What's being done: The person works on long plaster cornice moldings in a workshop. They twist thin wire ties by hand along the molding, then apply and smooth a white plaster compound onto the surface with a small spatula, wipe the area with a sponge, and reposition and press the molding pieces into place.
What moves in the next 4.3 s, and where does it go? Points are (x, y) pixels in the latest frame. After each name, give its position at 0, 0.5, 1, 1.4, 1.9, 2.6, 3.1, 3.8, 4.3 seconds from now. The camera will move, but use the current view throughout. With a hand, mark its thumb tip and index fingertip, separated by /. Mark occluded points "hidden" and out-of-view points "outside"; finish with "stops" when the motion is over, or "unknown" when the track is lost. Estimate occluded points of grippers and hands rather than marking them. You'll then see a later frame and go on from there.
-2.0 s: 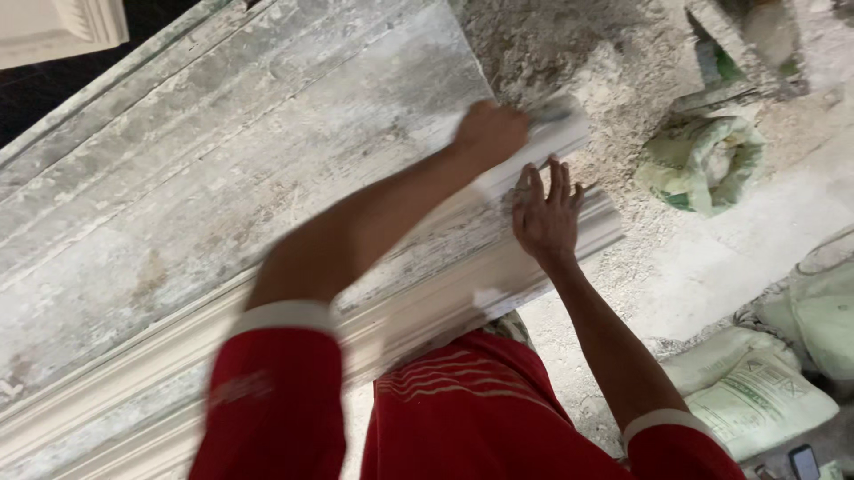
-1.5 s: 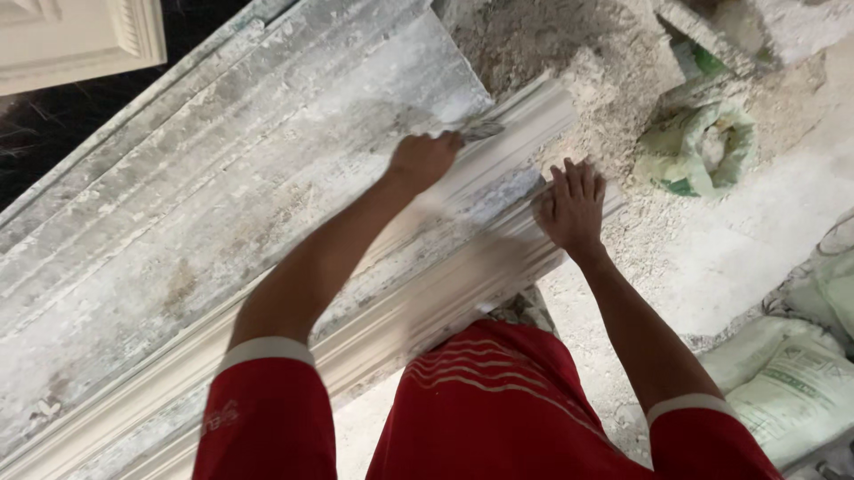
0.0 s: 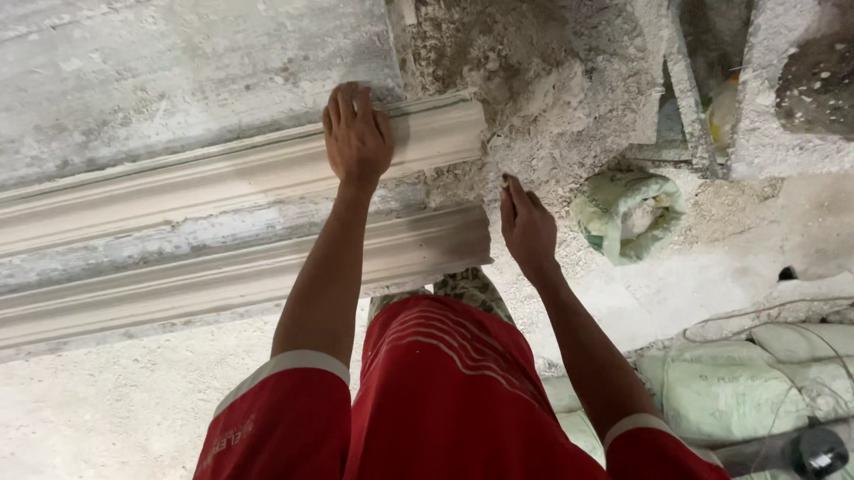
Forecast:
small metal putty knife: (504, 176) (531, 168) (521, 129) (513, 283) (530, 269) (506, 234) (551, 214) (97, 406) (10, 413)
left hand: (375, 105)/(364, 84) (379, 111)/(368, 91) (380, 111)/(373, 94) (401, 146)/(396, 121) (403, 224)/(401, 200) (409, 225)/(407, 200) (428, 209)/(423, 180) (97, 417)/(119, 391) (22, 416)/(32, 410)
right hand: (517, 202)/(521, 182) (523, 177)/(526, 160) (528, 159)/(526, 139) (533, 309)/(532, 293) (524, 283)/(523, 267) (528, 257)/(525, 243) (551, 233)/(545, 239) (148, 382)/(182, 368) outside/(6, 349)

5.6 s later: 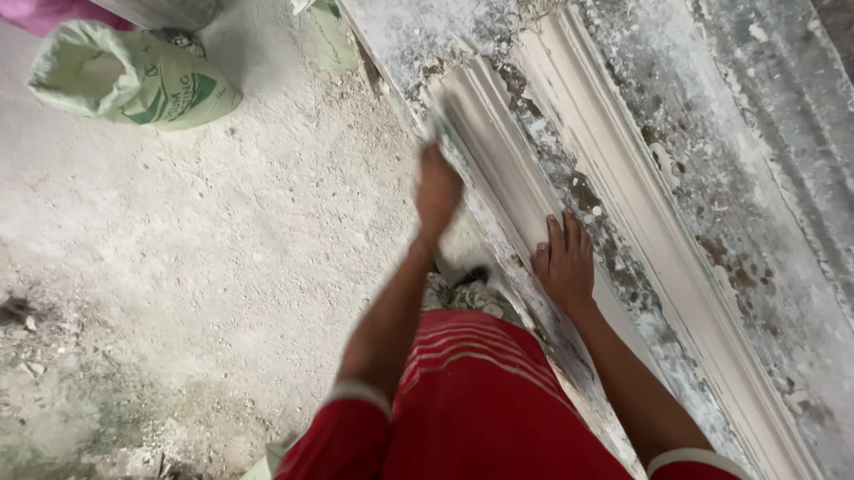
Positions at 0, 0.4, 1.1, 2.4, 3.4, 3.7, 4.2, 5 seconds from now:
small metal putty knife: (435, 136) (461, 192) (544, 203) (462, 113) (594, 328) (692, 474) outside outside
left hand: (441, 166)/(432, 131) (469, 216)/(459, 187) (519, 202)/(524, 187) (445, 98)/(464, 96) (590, 315)/(589, 304) (695, 475)/(691, 461) outside outside
right hand: (543, 244)/(552, 220) (531, 242)/(537, 219) (536, 209)/(538, 189) (559, 331)/(596, 360) (537, 334)/(579, 380) (547, 388)/(574, 390) outside outside

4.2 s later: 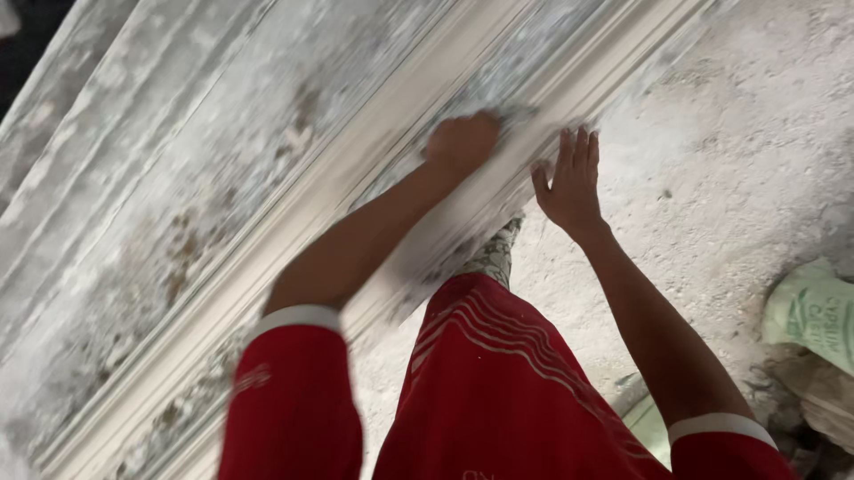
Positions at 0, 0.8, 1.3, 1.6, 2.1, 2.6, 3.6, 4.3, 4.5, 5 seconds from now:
small metal putty knife: (504, 123) outside outside outside outside (622, 62) (457, 377) (235, 429) (202, 463) outside
left hand: (491, 128)/(486, 123) outside outside outside outside (655, 67)/(633, 66) (478, 363)/(461, 379) (266, 408)/(249, 424) (225, 454)/(207, 464) outside
right hand: (537, 164)/(567, 129) outside outside outside outside outside (412, 364)/(410, 359) (275, 370)/(249, 371) (281, 368)/(252, 368) (287, 369)/(260, 369)

